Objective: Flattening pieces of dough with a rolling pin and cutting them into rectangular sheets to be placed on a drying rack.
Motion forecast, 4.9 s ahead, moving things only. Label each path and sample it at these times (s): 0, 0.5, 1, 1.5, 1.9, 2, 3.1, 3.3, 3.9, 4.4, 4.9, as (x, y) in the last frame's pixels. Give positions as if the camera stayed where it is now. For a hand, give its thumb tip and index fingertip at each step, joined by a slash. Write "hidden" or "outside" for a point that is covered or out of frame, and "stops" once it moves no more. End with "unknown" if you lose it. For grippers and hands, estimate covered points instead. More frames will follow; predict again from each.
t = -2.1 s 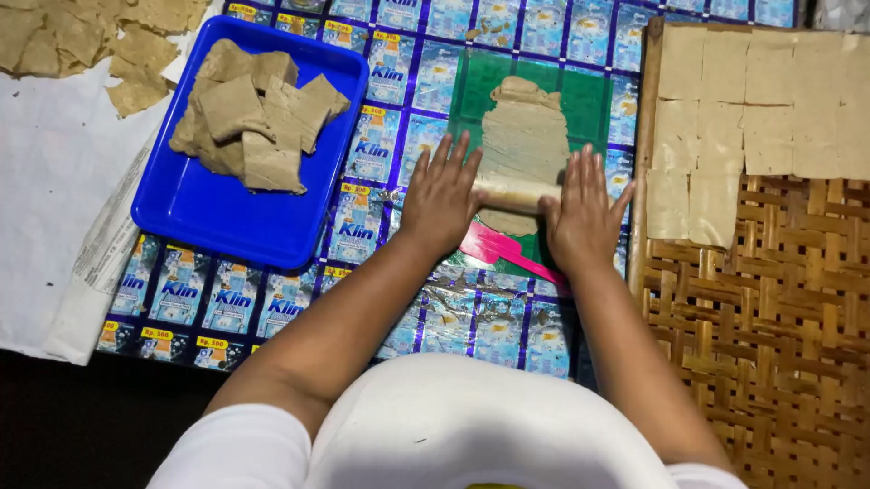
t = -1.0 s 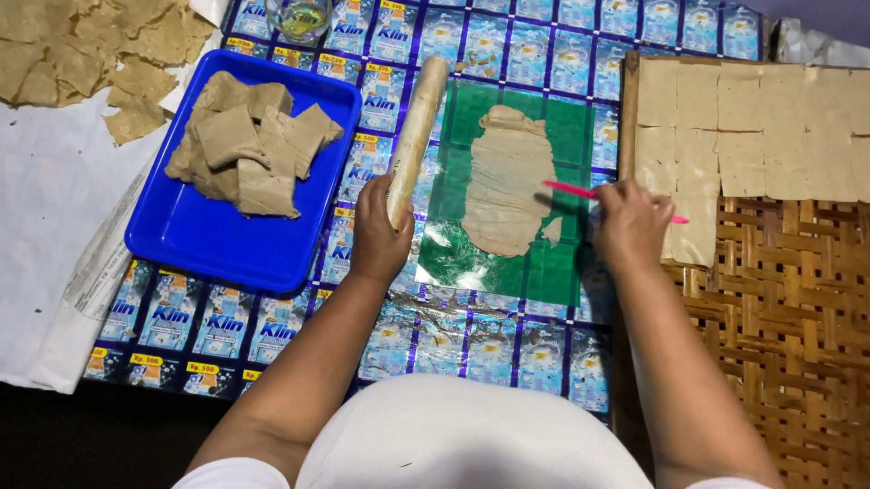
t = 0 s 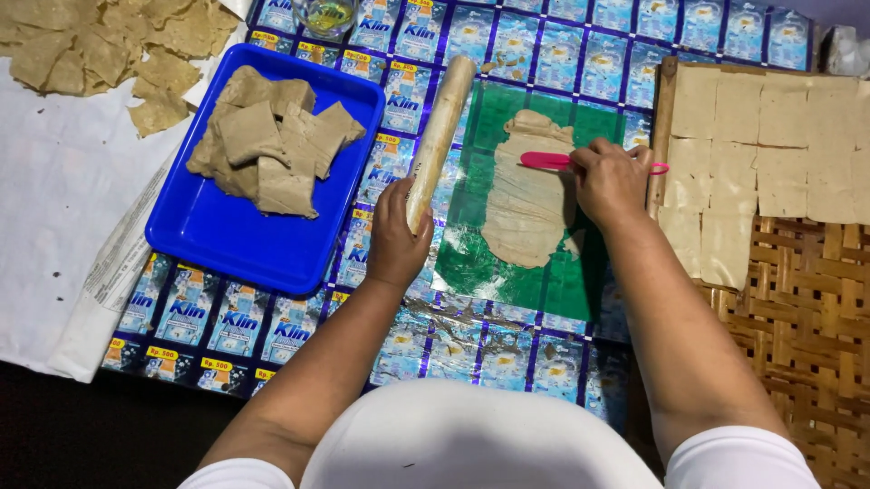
pink plastic spatula: (594, 164) (598, 180) (637, 253) (603, 247) (547, 238) (559, 237) (554, 282) (558, 256) (551, 256) (504, 303) (507, 276)
right hand: (576, 170)/(575, 172) (581, 187)/(579, 183) (617, 259)/(614, 258) (584, 249)/(583, 252) (532, 242)/(529, 240) (548, 245)/(551, 241) (551, 267)/(562, 268) (556, 242)/(567, 244) (549, 241)/(560, 243) (501, 290)/(515, 286) (505, 259)/(520, 255)

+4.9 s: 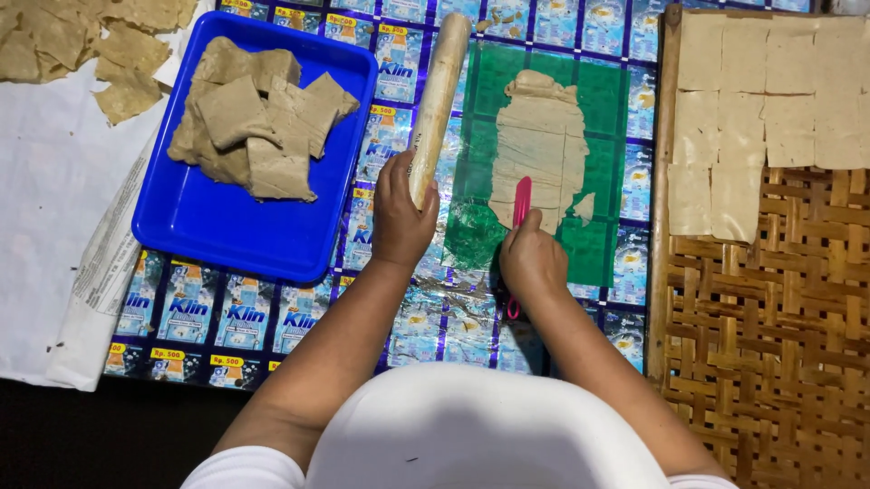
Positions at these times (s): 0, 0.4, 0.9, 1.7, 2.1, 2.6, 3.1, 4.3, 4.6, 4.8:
pink plastic spatula: (518, 246) (523, 191) (631, 243) (624, 125) (672, 156) (618, 87) (607, 228) (604, 186) (590, 189) (583, 194)
tan dough portion: (538, 152) (538, 152) (538, 152) (538, 152) (538, 152) (535, 92) (552, 97) stops
small dough scrap: hidden hidden hidden hidden hidden (524, 218) (524, 218) (477, 230) hidden hidden
left hand: (430, 183)/(413, 153) (429, 182)/(413, 151) (431, 181)/(415, 150) (431, 182)/(415, 152) (431, 185)/(412, 151) (430, 183)/(414, 152) (430, 182)/(414, 152) (490, 225)/(479, 185) (497, 177)/(508, 167) (493, 153)/(507, 160)
right hand: (516, 228)/(530, 224) (522, 176)/(534, 173) (616, 235)/(616, 210) (626, 124)/(615, 119) (665, 147)/(645, 146) (599, 89)/(581, 91) (595, 221)/(593, 231) (597, 174)/(601, 186) (576, 179)/(575, 186) (576, 188)/(577, 186)

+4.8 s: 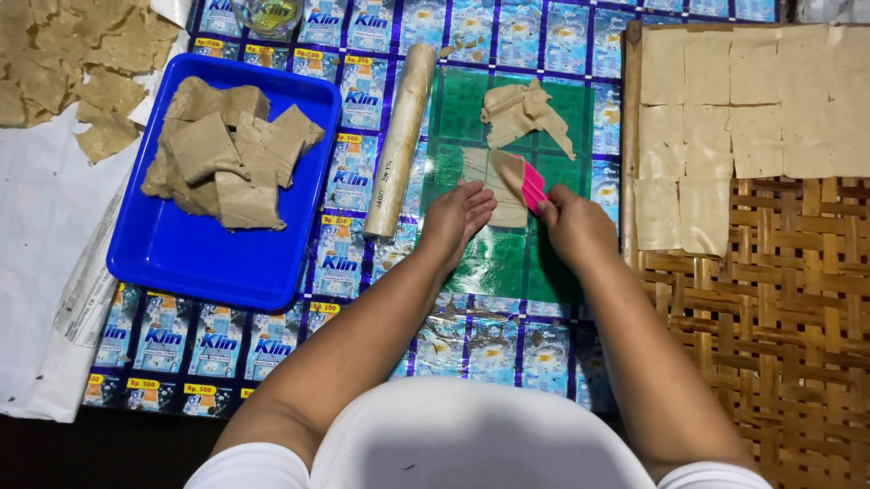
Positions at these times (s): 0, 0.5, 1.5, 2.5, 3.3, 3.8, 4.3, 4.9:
pink plastic spatula: (555, 215) (565, 260) (576, 257) (576, 257) (576, 257) (576, 257) (576, 257) (583, 253)
rectangular dough sheet: (508, 189) (475, 218) (721, 308) (776, 189) (808, 183) (787, 212) (772, 219) (772, 219)
left hand: (460, 179)/(478, 183) (441, 183)/(454, 200) (568, 270)/(570, 252) (535, 278)/(544, 251) (538, 278)/(545, 256) (537, 275)/(548, 254) (536, 275)/(547, 254) (524, 298)/(537, 275)
right hand: (546, 210)/(548, 207) (559, 273)/(562, 239) (750, 278)/(722, 263) (794, 206)/(810, 207) (828, 209)/(837, 196) (790, 247)/(809, 237) (784, 259)/(797, 256) (582, 267)/(574, 248)

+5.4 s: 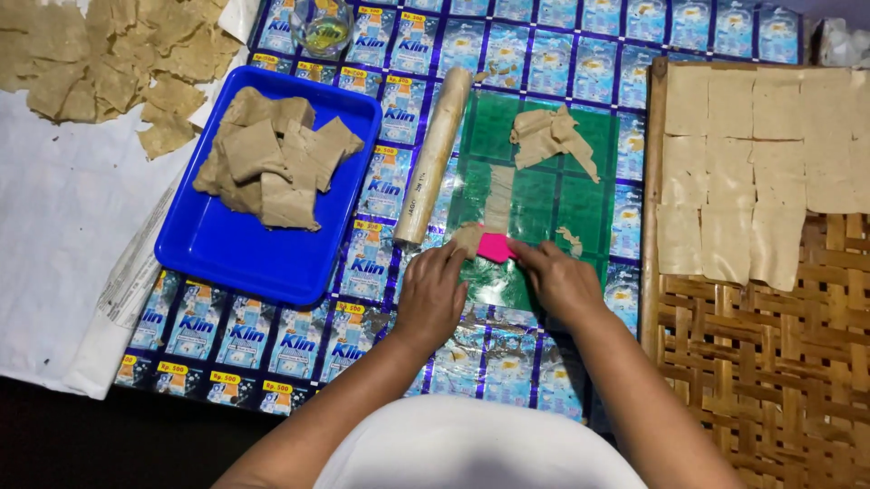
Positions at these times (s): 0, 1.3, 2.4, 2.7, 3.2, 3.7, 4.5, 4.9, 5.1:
pale rolling pin: (434, 156) (434, 156) (434, 156) (427, 145) (522, 156) (523, 163) (523, 186) (527, 170) (520, 187)
pink plastic spatula: (529, 255) (614, 184) (564, 211) (514, 293) stops
tan dough portion: (551, 137) (525, 144) (518, 169) (530, 169) (529, 173) (525, 166) (528, 174) (530, 184) (524, 183)
left hand: (464, 282)/(464, 251) (504, 172)/(508, 160) (487, 183)/(512, 160) (423, 193)/(402, 156) (498, 177)/(515, 138) (515, 134)/(505, 104) (499, 173)/(492, 137) (511, 127)/(498, 103) (499, 213)/(494, 166)
right hand: (529, 267)/(510, 251) (614, 188)/(612, 177) (569, 227)/(563, 192) (508, 297)/(502, 279) (558, 129)/(557, 131) (557, 145)/(584, 117) (549, 189)/(591, 151) (561, 140)/(584, 117) (546, 212)/(560, 164)

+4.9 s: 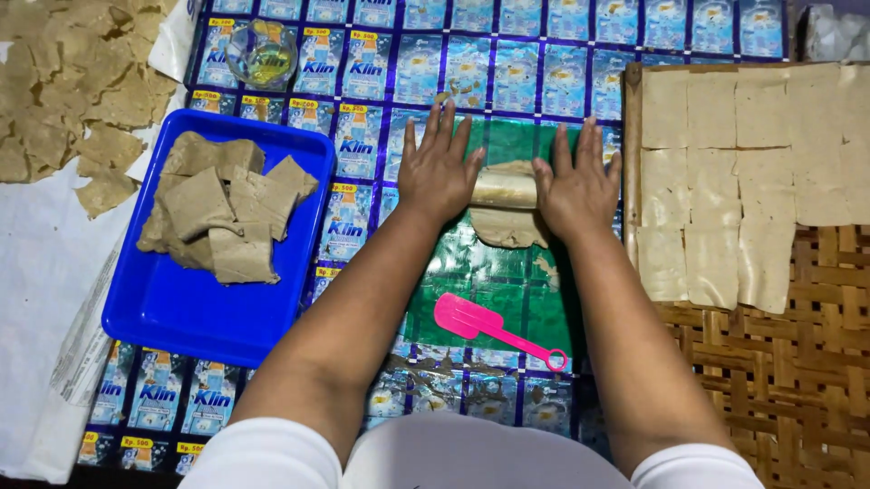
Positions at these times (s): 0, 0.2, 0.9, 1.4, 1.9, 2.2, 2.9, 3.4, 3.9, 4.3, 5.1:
pale rolling pin: (504, 190) (499, 210) (512, 196) (511, 194) (515, 271) (511, 260) (506, 255) (508, 228) (505, 258) (507, 270) (500, 290)
tan dough portion: (508, 205) (502, 204) (509, 203) (507, 195) (514, 210) (514, 215) (508, 226) (510, 243) (511, 211) (507, 219) (507, 246)
left hand: (483, 148)/(469, 121) (478, 237)/(470, 188) (476, 151)/(468, 120) (463, 165)/(461, 127) (462, 268)/(464, 228) (479, 228)/(466, 193) (475, 227)/(462, 198) (467, 186)/(459, 150) (463, 252)/(459, 216) (457, 228)/(455, 199) (465, 272)/(446, 227)
right hand: (537, 157)/(562, 129) (528, 233)/(539, 181) (544, 154)/(558, 127) (545, 159)/(555, 133) (538, 279)/(570, 235) (544, 233)/(578, 191) (539, 229)/(574, 192) (535, 178)/(564, 144) (542, 253)/(571, 211) (552, 214)/(568, 186) (538, 275)/(569, 232)

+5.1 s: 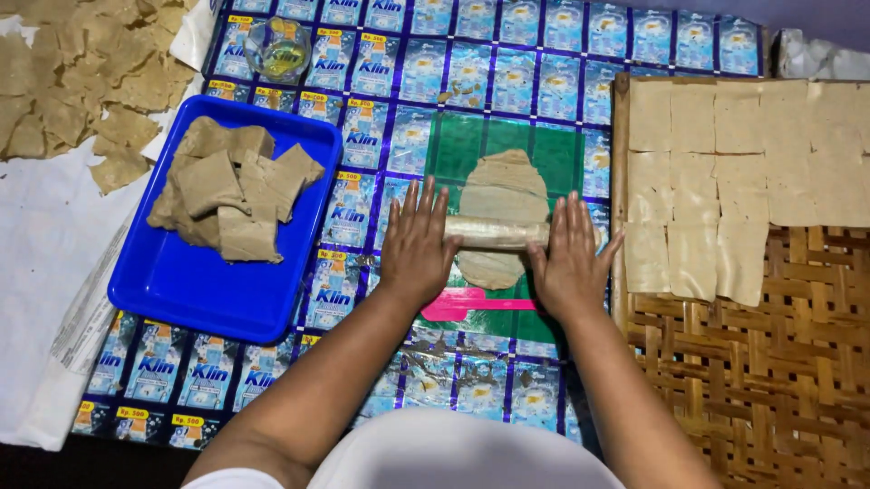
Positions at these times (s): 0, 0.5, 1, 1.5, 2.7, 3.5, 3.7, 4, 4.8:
pale rolling pin: (495, 234) (496, 176) (493, 207) (494, 214) (393, 179) stops
pink plastic spatula: (487, 304) (487, 304) (487, 304) (487, 304) (624, 212) (573, 186) (549, 184) (517, 182) (622, 271)
left hand: (460, 235)/(444, 192) (458, 115)/(441, 77) (456, 180)/(447, 145) (463, 201)/(454, 166) (384, 238)/(366, 218) stops
right hand: (531, 240)/(560, 202) (536, 126)/(560, 97) (525, 205)/(560, 167) (527, 219)/(558, 178) (598, 210)/(600, 211) (550, 195)/(552, 192) (528, 196)/(527, 189) (497, 191)/(495, 187) (597, 273)/(596, 268)

